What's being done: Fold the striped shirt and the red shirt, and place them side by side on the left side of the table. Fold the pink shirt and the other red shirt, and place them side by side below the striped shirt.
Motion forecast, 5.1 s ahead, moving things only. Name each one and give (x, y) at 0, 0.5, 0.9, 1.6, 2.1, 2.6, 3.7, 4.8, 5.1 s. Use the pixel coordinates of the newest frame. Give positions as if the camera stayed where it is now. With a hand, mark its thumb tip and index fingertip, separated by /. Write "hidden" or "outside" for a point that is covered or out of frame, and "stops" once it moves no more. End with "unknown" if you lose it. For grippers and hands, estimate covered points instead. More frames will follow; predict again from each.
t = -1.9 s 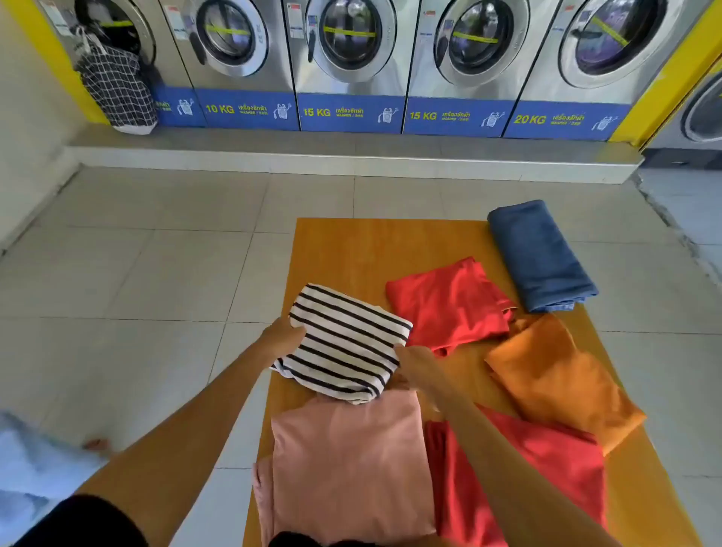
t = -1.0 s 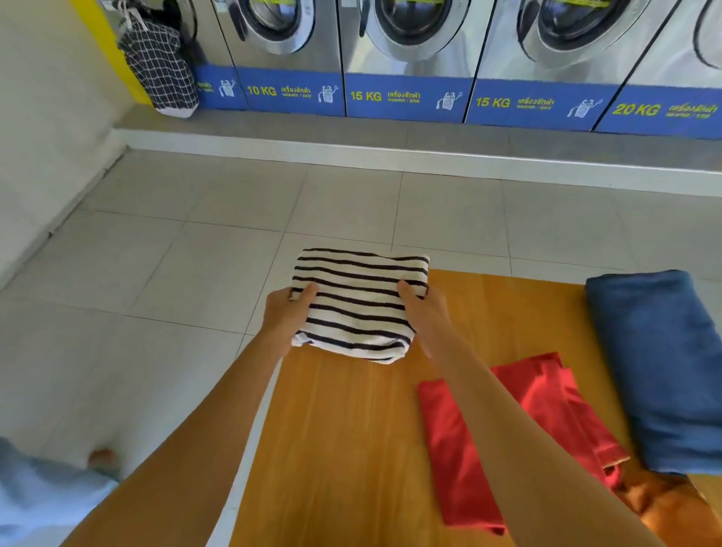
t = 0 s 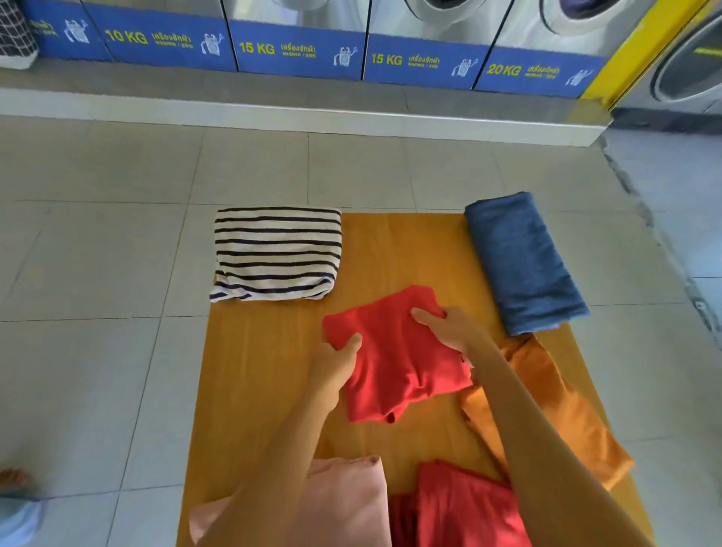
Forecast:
red shirt with orange trim: (395, 353) (280, 352) (282, 341) stops
pink shirt: (333, 504) (333, 504) (333, 504) (282, 485) (272, 490) (250, 468) stops
red shirt: (465, 508) (465, 508) (465, 508) (465, 508) (465, 508) (465, 508) (473, 531) outside outside
left hand: (359, 331)/(355, 349) (225, 329)/(219, 347) (202, 392)/(180, 388) (224, 461)/(202, 461) (223, 448)/(192, 453) (223, 485)/(182, 450) outside/(396, 526) outside outside
right hand: (410, 307)/(422, 318) (321, 325)/(339, 330) (349, 353)/(366, 350) (321, 440)/(347, 427) (307, 438)/(339, 415) (300, 492)/(330, 436) outside outside outside/(340, 538)

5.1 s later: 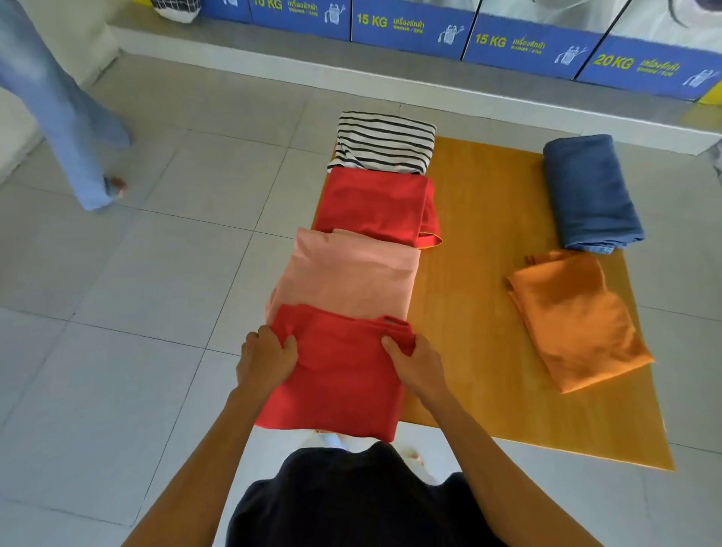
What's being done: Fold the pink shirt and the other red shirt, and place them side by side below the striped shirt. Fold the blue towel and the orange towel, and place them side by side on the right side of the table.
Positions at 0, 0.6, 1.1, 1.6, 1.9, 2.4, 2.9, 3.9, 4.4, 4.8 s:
red shirt: (336, 370) (357, 309) stops
blue towel: (591, 192) (591, 192) (591, 192) (591, 177) (539, 167) (494, 151) stops
orange towel: (576, 320) (576, 320) (576, 320) (576, 320) (576, 320) (576, 320) (576, 320) (523, 318) (517, 306) (487, 214)
left hand: (291, 336)/(270, 338) (409, 283)/(410, 268) (536, 250)/(541, 249) (539, 220)/(540, 222) (498, 193)/(480, 177) (467, 173)/(456, 138) (547, 217)/(521, 211) (489, 269)/(475, 309) (478, 263)/(457, 275) (458, 169)/(445, 197)
right hand: (384, 334)/(399, 335) (469, 297)/(465, 302) (621, 260)/(612, 267) (614, 203)/(628, 220) (588, 173)/(594, 171) (532, 150)/(548, 135) (590, 206)/(584, 213) (570, 290)/(574, 312) (568, 266)/(560, 279) (542, 184)/(532, 198)

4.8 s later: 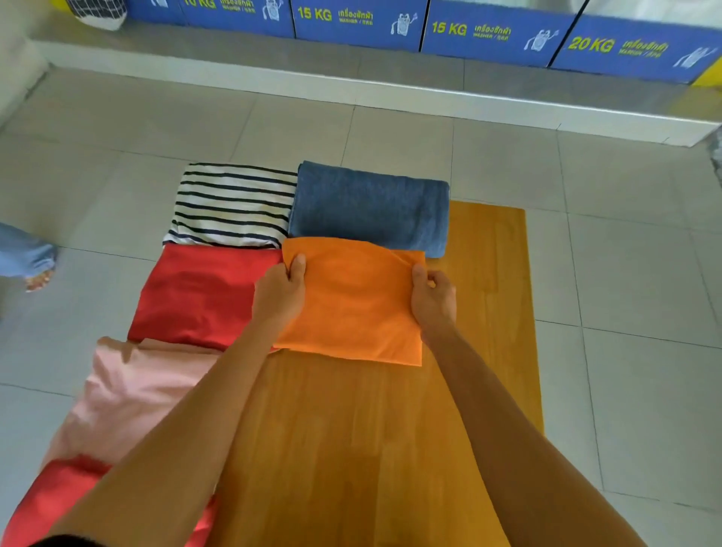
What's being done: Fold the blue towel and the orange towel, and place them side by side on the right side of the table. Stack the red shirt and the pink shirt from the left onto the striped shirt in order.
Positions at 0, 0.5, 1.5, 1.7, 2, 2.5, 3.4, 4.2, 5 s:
red shirt with orange trim: (203, 295) (203, 295) (203, 295) (203, 295) (203, 295) (201, 299) (170, 195) (196, 190) (150, 198)
pink shirt: (130, 400) (130, 400) (130, 400) (130, 400) (130, 400) (130, 400) (130, 400) (130, 400) (151, 402)
left hand: (299, 254)/(295, 284) (305, 262)/(302, 272) (207, 335)/(223, 350) (168, 331)/(190, 336) (127, 299)/(124, 289) (140, 293)/(132, 282) (127, 167)/(143, 193) (153, 202)/(158, 209) (115, 373)/(114, 383)
right hand: (419, 264)/(414, 276) (418, 274)/(420, 279) (326, 324)/(332, 309) (279, 321)/(282, 310) (239, 297)/(270, 286) (261, 285)/(270, 312) (251, 169)/(262, 196) (274, 194)/(290, 194) (197, 387)/(214, 396)

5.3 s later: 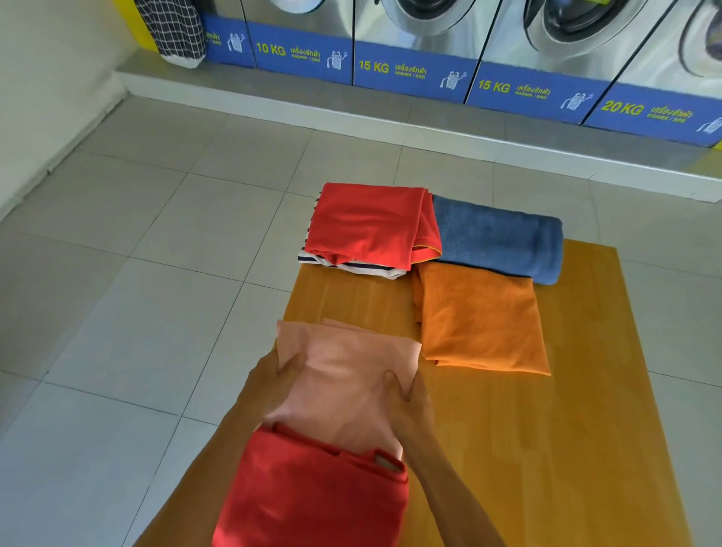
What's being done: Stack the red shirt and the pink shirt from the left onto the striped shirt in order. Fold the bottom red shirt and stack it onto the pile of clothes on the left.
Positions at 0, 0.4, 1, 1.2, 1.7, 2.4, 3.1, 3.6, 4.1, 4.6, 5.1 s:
pink shirt: (342, 386) (355, 291) (365, 222) (364, 221) (364, 217) (367, 208) stops
red shirt: (316, 491) (316, 491) (316, 491) (316, 491) (316, 491) (316, 491) (319, 524) (329, 524) (330, 528) (350, 512) (351, 475)
left hand: (304, 349)/(293, 353) (316, 249)/(315, 265) (342, 181)/(323, 206) (340, 177)/(317, 200) (341, 175)/(324, 200) (281, 355)/(283, 349) (288, 461)/(257, 452) (306, 477)/(265, 446) (300, 480)/(288, 473) (320, 462)/(312, 465) (307, 414)/(301, 412)
right hand: (389, 369)/(394, 364) (410, 255)/(411, 260) (414, 197)/(418, 205) (413, 196)/(418, 205) (413, 195)/(420, 206) (422, 320)/(417, 317) (379, 484)/(393, 501) (392, 474)/(394, 468) (381, 487)/(389, 480) (398, 462)/(401, 461) (409, 425)/(411, 432)

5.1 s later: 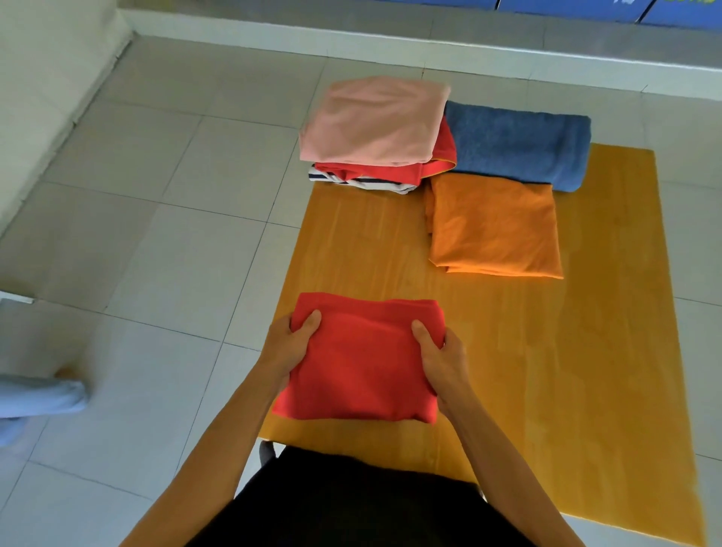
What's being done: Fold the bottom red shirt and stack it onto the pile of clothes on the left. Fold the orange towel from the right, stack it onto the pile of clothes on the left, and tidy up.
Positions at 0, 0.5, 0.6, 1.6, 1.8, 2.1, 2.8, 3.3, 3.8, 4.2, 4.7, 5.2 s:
red shirt: (363, 358) (321, 174) (318, 123) (344, 71) (340, 61) (327, 71) stops
orange towel: (493, 226) (493, 226) (493, 226) (493, 226) (493, 226) (493, 226) (487, 225) (453, 280) (406, 219) (374, 85) (372, 104) (371, 101)
left hand: (321, 307)/(318, 309) (303, 157)/(303, 167) (307, 115)/(305, 127) (343, 83)/(334, 99) (334, 82)/(327, 89) (306, 110)/(297, 97) (459, 185)/(440, 195) (423, 217)/(397, 237) (346, 150)/(348, 172) (318, 20)/(322, 48) (329, 49)/(325, 73) (316, 83)/(312, 112)
right hand: (417, 318)/(419, 327) (403, 176)/(408, 188) (407, 133)/(411, 146) (431, 101)/(433, 115) (433, 96)/(436, 110) (443, 127)/(441, 128) (528, 200)/(564, 213) (504, 251)/(498, 253) (473, 171)/(461, 184) (436, 27)/(427, 48) (428, 66)/(424, 84) (446, 46)/(445, 50)

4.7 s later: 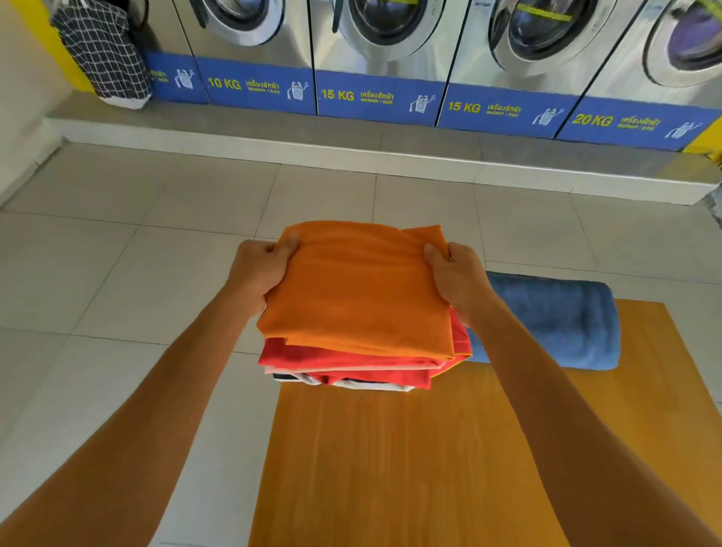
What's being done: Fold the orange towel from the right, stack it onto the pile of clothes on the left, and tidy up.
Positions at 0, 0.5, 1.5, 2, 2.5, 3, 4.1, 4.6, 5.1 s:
orange towel: (359, 289) (360, 297) (354, 298) (362, 303) (363, 298) (362, 295) (359, 293) stops
left hand: (298, 229)/(294, 256) (284, 282)/(279, 317) (275, 313)/(257, 282) (414, 302)/(394, 253) (407, 298)/(379, 249) (402, 297)/(373, 243) (415, 267)/(407, 232) (274, 254)/(272, 283) (268, 258)/(270, 289)
right hand: (426, 244)/(422, 262) (453, 233)/(449, 232) (435, 290)/(448, 279) (442, 333)/(450, 355) (425, 236)/(435, 257) (427, 237)/(441, 261) (487, 343)/(478, 354) (341, 256)/(354, 227) (330, 271)/(355, 236)

